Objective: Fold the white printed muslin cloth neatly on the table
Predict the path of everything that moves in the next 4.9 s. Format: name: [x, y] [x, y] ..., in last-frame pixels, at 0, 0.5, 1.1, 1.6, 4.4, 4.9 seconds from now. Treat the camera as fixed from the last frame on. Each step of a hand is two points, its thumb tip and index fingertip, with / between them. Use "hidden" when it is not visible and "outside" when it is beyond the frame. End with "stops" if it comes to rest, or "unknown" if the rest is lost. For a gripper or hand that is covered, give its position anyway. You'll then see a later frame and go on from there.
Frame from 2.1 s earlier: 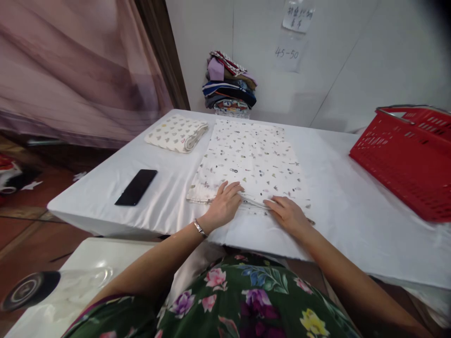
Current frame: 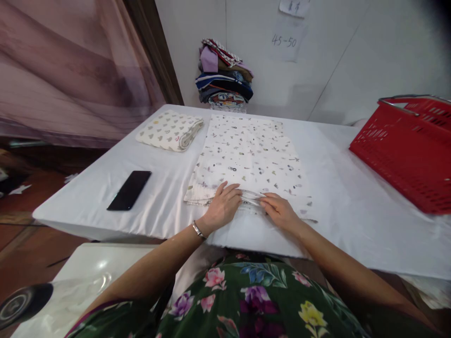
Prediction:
right hand: [262, 204]/[256, 205] [256, 189]/[252, 183] [250, 192]/[246, 178] [244, 182]/[241, 171] [254, 132]/[259, 129] [268, 133]/[273, 130]

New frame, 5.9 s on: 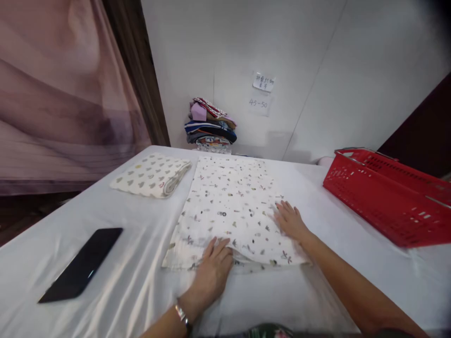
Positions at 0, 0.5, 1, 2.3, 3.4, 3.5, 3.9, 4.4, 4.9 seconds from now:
white printed muslin cloth: [233, 202] [239, 206] [242, 208] [242, 208] [240, 208] [240, 208] [241, 207] [242, 211] [245, 212]
left hand: [227, 259]/[232, 265] [234, 256]/[236, 258] [234, 257]/[235, 259] [241, 263]/[243, 262] [238, 263]/[242, 265] [238, 263]/[242, 265] [239, 262]/[243, 262] [238, 261]/[240, 260] [220, 258]/[224, 256]
right hand: [274, 215]/[274, 206] [259, 259]/[253, 248] [256, 261]/[248, 259] [254, 262]/[254, 264] [255, 254]/[250, 255] [254, 257]/[250, 259] [251, 266]/[248, 260] [245, 260]/[243, 259] [245, 265]/[243, 264]

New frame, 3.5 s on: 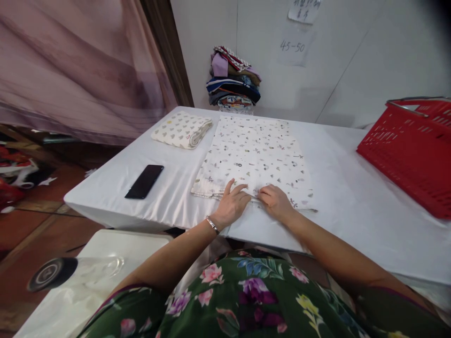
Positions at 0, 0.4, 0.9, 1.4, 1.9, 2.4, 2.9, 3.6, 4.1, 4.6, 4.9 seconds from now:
left hand: [246, 198]/[249, 201] [247, 197]/[250, 199] [246, 197]/[248, 198] [232, 193]/[236, 194] [204, 189]/[211, 186] [192, 192]/[206, 182] [251, 202]/[250, 198] [252, 197]/[251, 198] [254, 193]/[250, 195] stops
right hand: [260, 197]/[257, 199] [257, 203]/[255, 199] [252, 199]/[251, 199] [252, 202]/[251, 202] [256, 203]/[252, 205] [256, 203]/[251, 204] [255, 201]/[255, 202] [317, 210]/[315, 201] [317, 206]/[313, 203] [319, 209]/[314, 209] [317, 210]/[314, 208]

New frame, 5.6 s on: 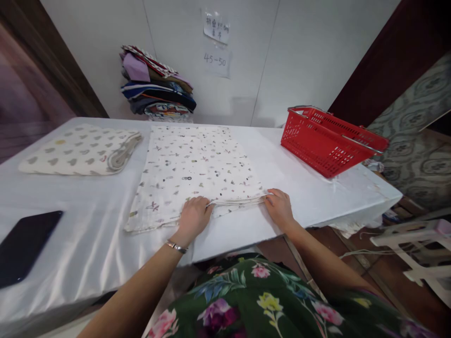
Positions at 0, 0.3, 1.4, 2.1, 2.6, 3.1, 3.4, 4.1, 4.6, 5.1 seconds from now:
left hand: [212, 205]/[209, 208] [212, 205]/[209, 208] [212, 205]/[209, 208] [212, 205]/[208, 208] [212, 206]/[209, 208] [216, 211]/[217, 204] [238, 203]/[238, 201] [244, 202]/[243, 203] [248, 208]/[247, 199] [248, 203]/[246, 202]
right hand: [266, 199]/[264, 201] [264, 197]/[264, 199] [267, 199]/[265, 201] [255, 204]/[252, 203] [256, 200]/[253, 202] [260, 199]/[255, 202] [258, 201]/[254, 202] stops

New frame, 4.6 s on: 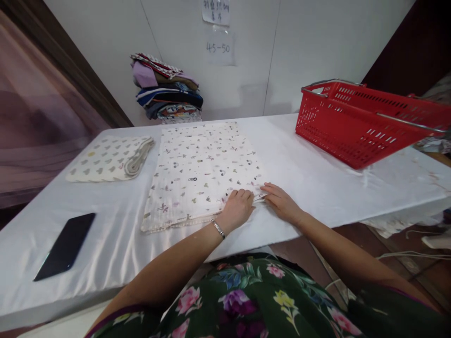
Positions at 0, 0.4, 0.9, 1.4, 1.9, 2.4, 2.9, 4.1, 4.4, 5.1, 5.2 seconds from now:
left hand: [254, 208]/[253, 199] [254, 202]/[252, 202] [254, 202]/[252, 203] [254, 203]/[252, 204] [254, 207]/[254, 209] [257, 209]/[253, 211] [258, 205]/[251, 212] [259, 209]/[256, 211] [259, 208]/[258, 213] [256, 208]/[257, 207] [254, 207]/[254, 206]
right hand: [267, 201]/[262, 202] [266, 203]/[261, 204] [258, 170]/[264, 168] [257, 165]/[261, 159] [253, 156]/[256, 151] [243, 144]/[249, 145] [243, 139]/[245, 139] [207, 161]/[210, 154] [218, 180]/[215, 170] [231, 176]/[229, 170] [245, 169]/[243, 165]

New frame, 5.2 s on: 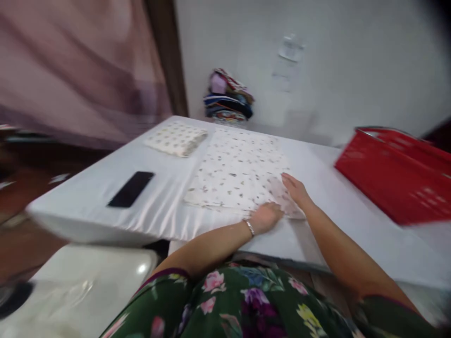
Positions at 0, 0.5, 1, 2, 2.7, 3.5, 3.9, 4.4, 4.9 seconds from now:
left hand: [279, 218]/[279, 218] [281, 210]/[281, 212] [282, 214]/[284, 214] [291, 208]/[286, 213] [292, 208]/[286, 213] [294, 208]/[288, 214] [296, 206]/[296, 208] [301, 212]/[306, 211] [304, 210]/[306, 212]
right hand: [282, 180]/[278, 177] [305, 220]/[304, 214] [306, 215]/[303, 215] [307, 218]/[301, 214] [303, 216]/[299, 213] [307, 220]/[302, 221] [305, 219]/[303, 217] [305, 219]/[301, 217] [309, 220]/[304, 220]

